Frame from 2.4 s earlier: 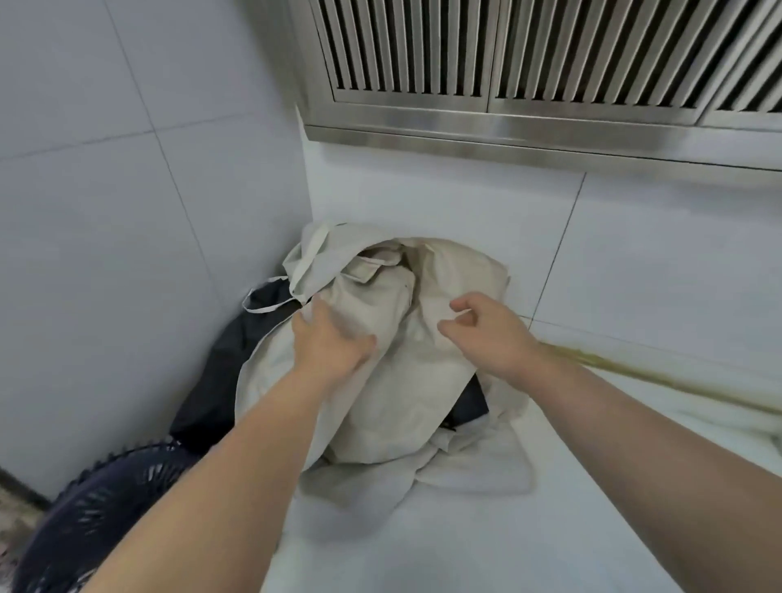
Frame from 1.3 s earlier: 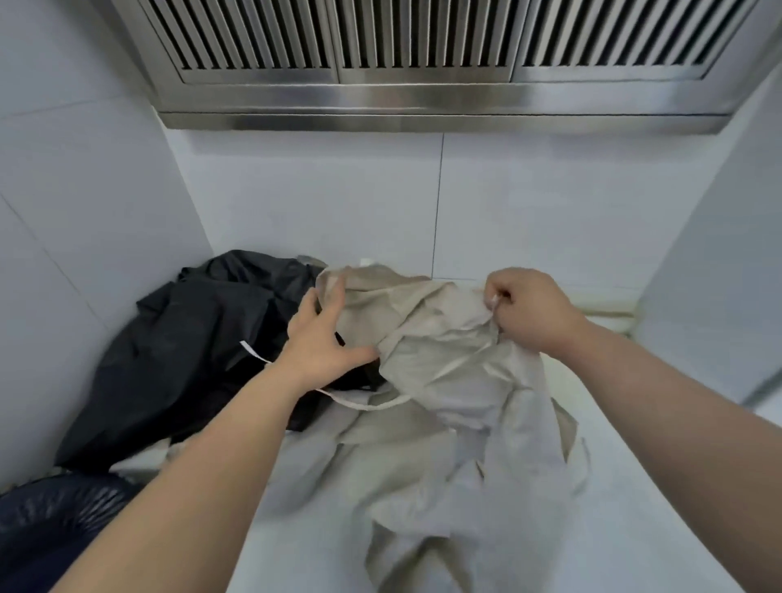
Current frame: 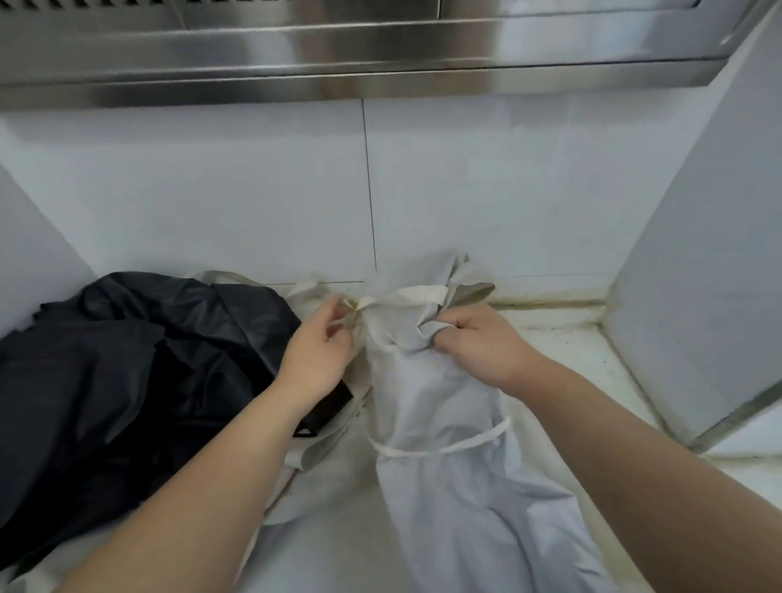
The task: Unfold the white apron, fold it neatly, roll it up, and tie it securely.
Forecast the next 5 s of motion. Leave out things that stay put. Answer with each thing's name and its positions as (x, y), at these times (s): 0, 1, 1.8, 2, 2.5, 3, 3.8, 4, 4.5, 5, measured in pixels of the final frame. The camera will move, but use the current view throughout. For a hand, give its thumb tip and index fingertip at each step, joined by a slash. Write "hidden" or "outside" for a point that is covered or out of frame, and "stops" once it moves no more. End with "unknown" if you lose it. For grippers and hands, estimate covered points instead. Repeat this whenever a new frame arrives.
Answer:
white apron with utensil print: (452, 434) outside hidden hidden hidden hidden hidden hidden hidden (544, 570)
left hand: (345, 324)/(346, 289) (333, 484)/(412, 463) unknown
right hand: (428, 338)/(447, 347) (564, 568)/(581, 427) unknown

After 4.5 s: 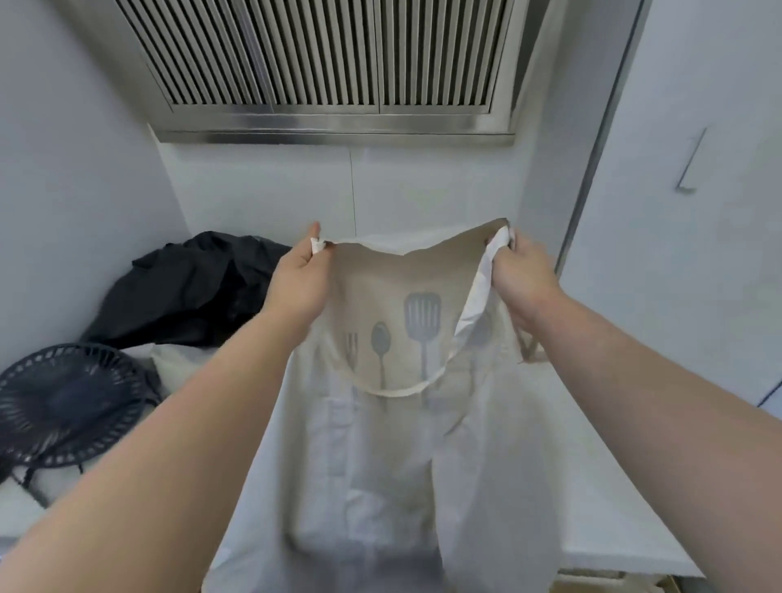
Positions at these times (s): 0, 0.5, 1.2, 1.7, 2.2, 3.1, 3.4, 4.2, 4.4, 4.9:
white apron with utensil print: (397, 428) (389, 310) (391, 361) (393, 350) (386, 378) (391, 404) (391, 411) (376, 404) (362, 401) (367, 413)
left hand: (330, 239)/(343, 230) (351, 200)/(346, 192) (363, 310)/(361, 313) (360, 318)/(355, 307) (393, 360)/(392, 354) (418, 366)/(414, 367) (416, 366)/(409, 362) (339, 348)/(342, 340) (313, 347)/(309, 334) (294, 351)/(311, 381)
right hand: (501, 231)/(482, 237) (457, 202)/(447, 208) (397, 333)/(399, 322) (430, 260)/(443, 238) (434, 343)/(441, 330) (482, 369)/(485, 382) (446, 378)/(455, 369) (487, 343)/(500, 306) (400, 356)/(404, 347) (339, 398)/(356, 373)

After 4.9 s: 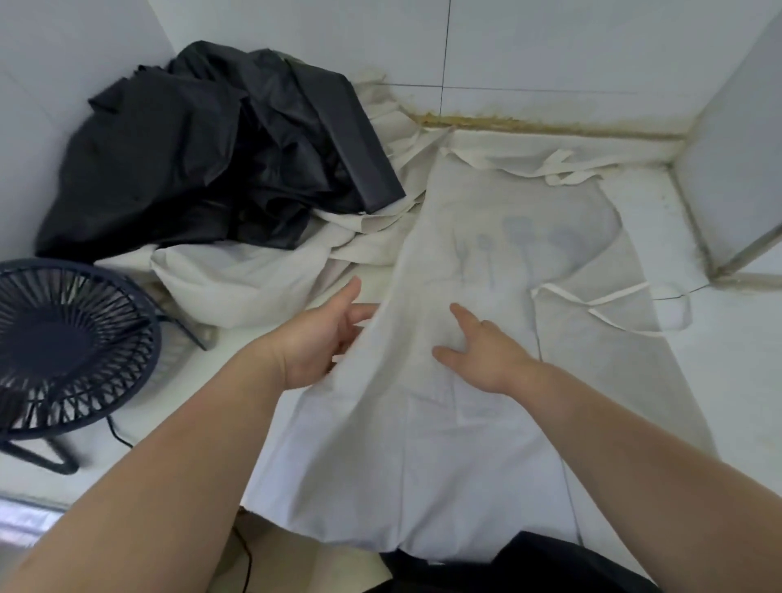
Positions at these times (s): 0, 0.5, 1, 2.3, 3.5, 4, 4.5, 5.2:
white apron with utensil print: (477, 373) (477, 355) (464, 359) (591, 417) (582, 481) (589, 414) (602, 406) (547, 370)
left hand: (366, 279)/(390, 320) (365, 274)/(360, 251) (335, 291)/(291, 264) (366, 447)/(351, 455) outside/(509, 537) (436, 509)/(425, 461) (492, 433)/(493, 410) (457, 280)/(460, 280)
right hand: (432, 346)/(450, 301) (419, 332)/(437, 272) (422, 321)/(424, 276) (451, 435)/(455, 444) (500, 470)/(473, 477) (595, 518)/(586, 501) (610, 442)/(619, 400) (555, 312)/(570, 315)

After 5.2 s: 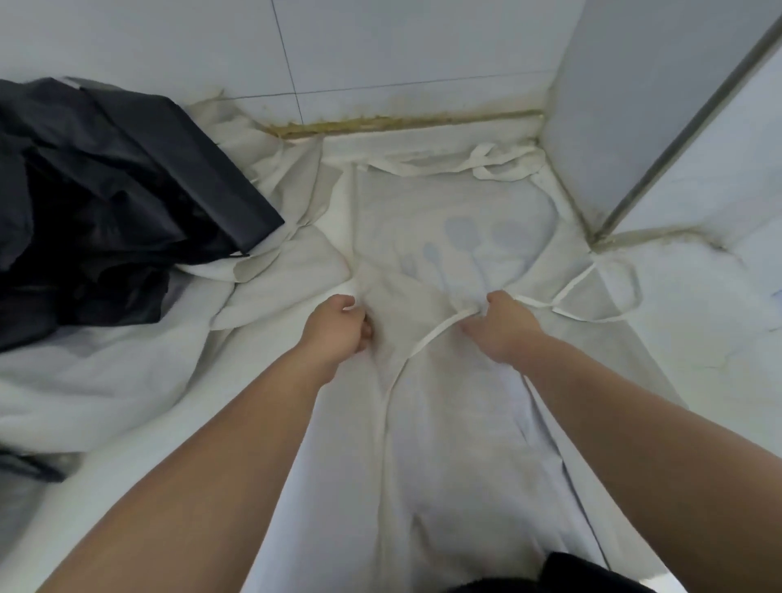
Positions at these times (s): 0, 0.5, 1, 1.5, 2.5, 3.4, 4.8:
white apron with utensil print: (470, 373) (484, 351) (480, 338) (494, 364) (499, 383) (506, 392) (496, 332)
left hand: (360, 306)/(365, 303) (373, 241)/(368, 250) (379, 273)/(371, 274) (396, 407)/(383, 413) (369, 463)/(366, 480) (443, 378)/(441, 355) (348, 239)/(352, 233)
right hand: (463, 315)/(479, 313) (483, 289)/(485, 296) (474, 279)/(486, 269) (405, 442)/(409, 361) (376, 388)/(367, 386) (584, 380)/(558, 349) (585, 264)/(577, 256)

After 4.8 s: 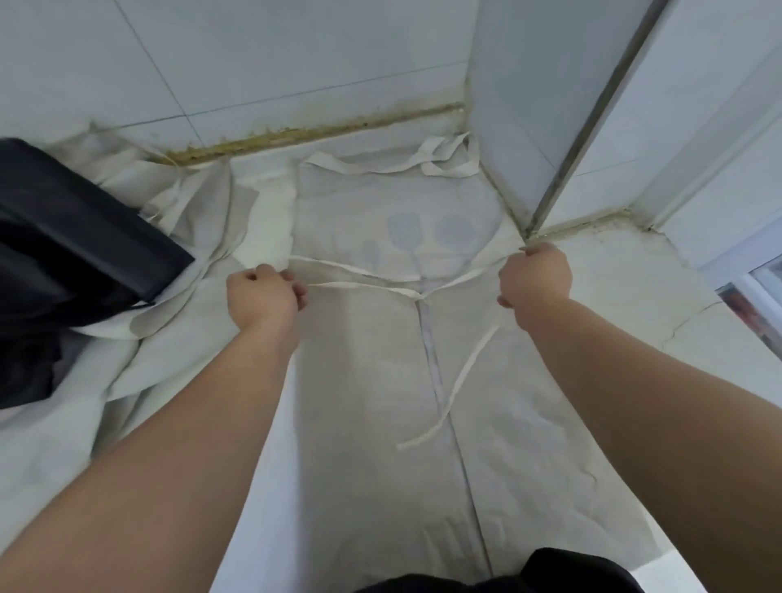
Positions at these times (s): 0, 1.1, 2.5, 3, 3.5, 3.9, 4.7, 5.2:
white apron with utensil print: (434, 348) (429, 369) (383, 342) (401, 380) (406, 394) (405, 391) (412, 396) (404, 369)
left hand: (261, 271)/(267, 263) (408, 365)/(398, 315) (373, 317)/(360, 280) (401, 398)/(381, 371) (422, 441)/(390, 429) (418, 437)/(397, 428) (417, 483)/(395, 428) (417, 449)/(382, 398)
right hand: (515, 265)/(508, 256) (436, 332)/(438, 335) (389, 308)/(384, 280) (440, 393)/(431, 347) (435, 450)/(467, 367) (436, 449)/(466, 368) (463, 470)/(460, 405) (442, 454)/(443, 376)

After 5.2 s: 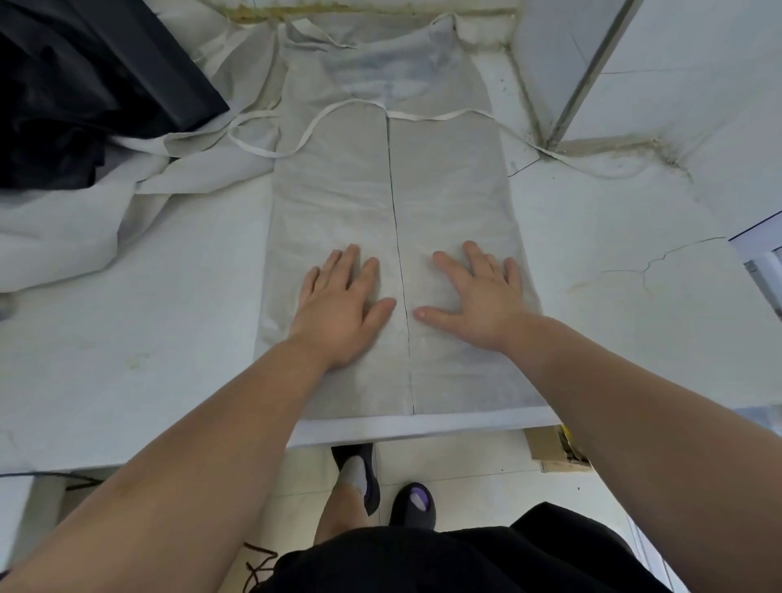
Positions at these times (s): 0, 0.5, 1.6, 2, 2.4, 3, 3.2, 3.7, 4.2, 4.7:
white apron with utensil print: (397, 226) (402, 225) (397, 250) (393, 248) (392, 231) (388, 232) (388, 226) (387, 206) (388, 205) (385, 189)
left hand: (393, 294)/(373, 257) (298, 334)/(264, 294) (219, 433)/(277, 391) (267, 399)/(267, 425) (254, 354)/(241, 401) (278, 380)/(281, 381) (308, 428)/(292, 378) (264, 316)/(260, 325) (272, 334)/(296, 320) (284, 313)/(296, 313)
right hand: (415, 307)/(432, 250) (517, 316)/(528, 280) (584, 401)/(531, 379) (526, 382)/(550, 413) (536, 353)/(550, 386) (476, 395)/(488, 359) (494, 366)/(496, 369) (515, 324)/(516, 325) (485, 340)/(471, 315) (473, 305)/(500, 320)

